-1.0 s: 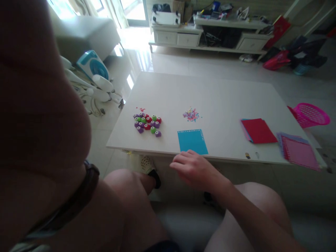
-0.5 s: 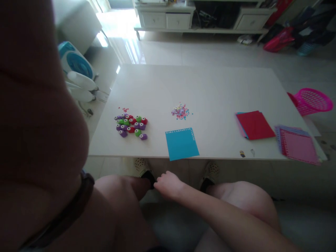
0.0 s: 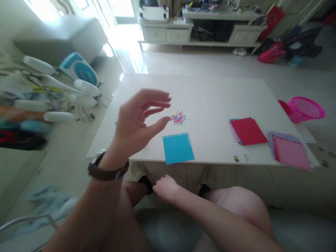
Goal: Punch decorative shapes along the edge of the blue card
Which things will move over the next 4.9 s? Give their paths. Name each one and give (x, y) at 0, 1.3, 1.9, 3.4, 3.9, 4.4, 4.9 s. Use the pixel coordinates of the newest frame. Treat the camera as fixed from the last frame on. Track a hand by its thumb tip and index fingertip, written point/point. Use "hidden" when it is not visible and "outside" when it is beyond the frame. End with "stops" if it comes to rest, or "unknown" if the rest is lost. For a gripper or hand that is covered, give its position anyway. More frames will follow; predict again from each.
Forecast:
small red craft punch: (144, 126) (144, 126) (143, 126) (179, 133) (190, 134) (196, 132) (195, 137)
right hand: (159, 196)/(159, 194) (159, 204)/(155, 199) (163, 204)/(160, 199) (178, 141)/(179, 134) (189, 139)/(188, 133) (195, 136)/(192, 133) (196, 140)/(191, 139)

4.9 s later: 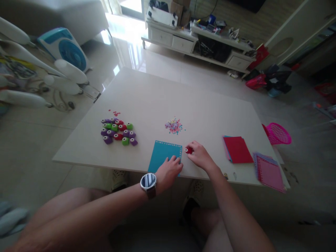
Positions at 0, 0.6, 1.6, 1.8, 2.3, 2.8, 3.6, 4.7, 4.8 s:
small red craft punch: (188, 150) (186, 155) (186, 156) (185, 157) (184, 159) (182, 159) stops
left hand: (174, 172)/(179, 171) (175, 168)/(178, 170) (175, 169)/(178, 169) (176, 170)/(178, 169) (174, 166)/(177, 161) (172, 169)/(175, 161) (171, 169)/(174, 162) (168, 167)/(181, 159) (168, 167)/(181, 159)
right hand: (190, 153)/(185, 151) (186, 159)/(183, 158) (185, 160)/(182, 159) (185, 161)/(183, 159) (183, 157)/(184, 158) (181, 159)/(182, 160) (179, 158)/(184, 158) stops

